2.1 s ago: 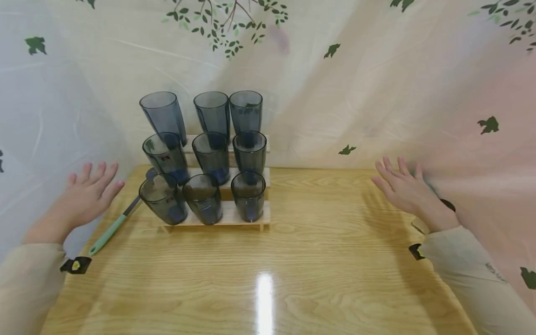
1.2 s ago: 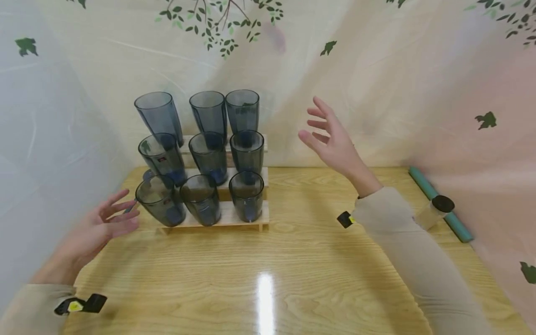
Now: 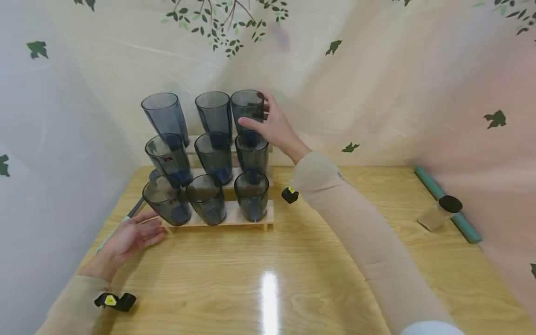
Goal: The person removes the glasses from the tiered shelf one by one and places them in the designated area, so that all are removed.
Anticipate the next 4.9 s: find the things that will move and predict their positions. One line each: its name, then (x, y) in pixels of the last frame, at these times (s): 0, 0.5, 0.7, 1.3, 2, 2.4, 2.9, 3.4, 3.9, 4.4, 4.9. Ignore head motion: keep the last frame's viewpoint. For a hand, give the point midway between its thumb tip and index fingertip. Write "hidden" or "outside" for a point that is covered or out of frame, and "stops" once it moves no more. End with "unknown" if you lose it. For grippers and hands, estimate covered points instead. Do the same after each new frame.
smoky blue drinking glass: (248, 114) (248, 113) (248, 113) (275, 110) (347, 133) (374, 154) (383, 164) stops
right hand: (249, 104) (250, 105) (250, 104) (279, 99) (352, 123) (382, 144) (391, 154) (391, 157) (390, 159) (389, 160) (392, 156)

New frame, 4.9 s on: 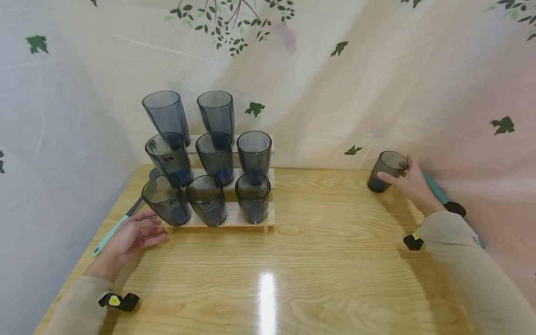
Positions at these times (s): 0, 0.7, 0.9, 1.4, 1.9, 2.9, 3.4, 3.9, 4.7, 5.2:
smoky blue drinking glass: (217, 115) (217, 115) (217, 115) (217, 115) (217, 115) (217, 116) (238, 104) (282, 103) (346, 132) (352, 154)
right hand: (396, 161) (355, 117) (330, 108) (266, 98) (226, 103) (219, 106) (239, 90) (285, 90) (346, 123) (355, 147)

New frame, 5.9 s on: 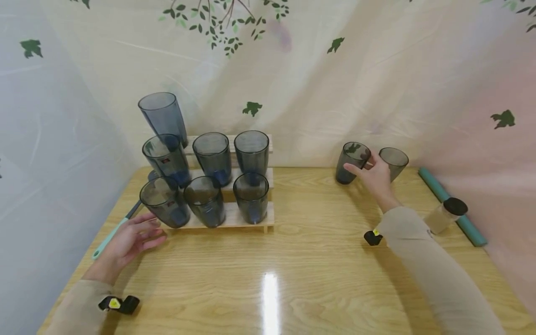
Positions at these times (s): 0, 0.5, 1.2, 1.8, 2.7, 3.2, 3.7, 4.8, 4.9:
smoky blue drinking glass: (164, 118) (164, 118) (164, 118) (164, 118) (164, 118) (164, 118) (164, 118) (167, 108) (173, 102)
right hand: (356, 156) (356, 157) (357, 157) (346, 132) (228, 88) (181, 92) (165, 104) (167, 93) (172, 88)

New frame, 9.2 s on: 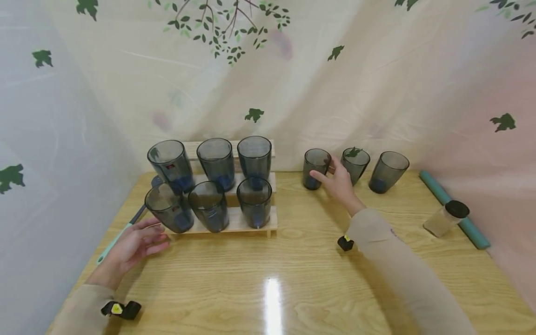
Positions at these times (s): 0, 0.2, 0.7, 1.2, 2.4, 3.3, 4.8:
smoky blue drinking glass: (255, 160) (255, 160) (255, 160) (255, 160) (254, 157) (311, 146) (390, 190)
left hand: (163, 224) (163, 222) (165, 210) (165, 215) stops
right hand: (321, 161) (322, 156) (278, 134) (263, 145) (257, 152) (313, 140) (396, 183)

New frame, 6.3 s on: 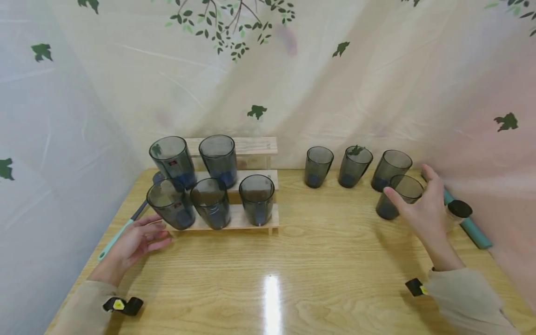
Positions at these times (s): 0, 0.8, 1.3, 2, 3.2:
smoky blue drinking glass: (219, 160) (219, 160) (219, 160) (219, 160) (236, 147)
right hand: (405, 176) (279, 141) (234, 143) (222, 153) (240, 137)

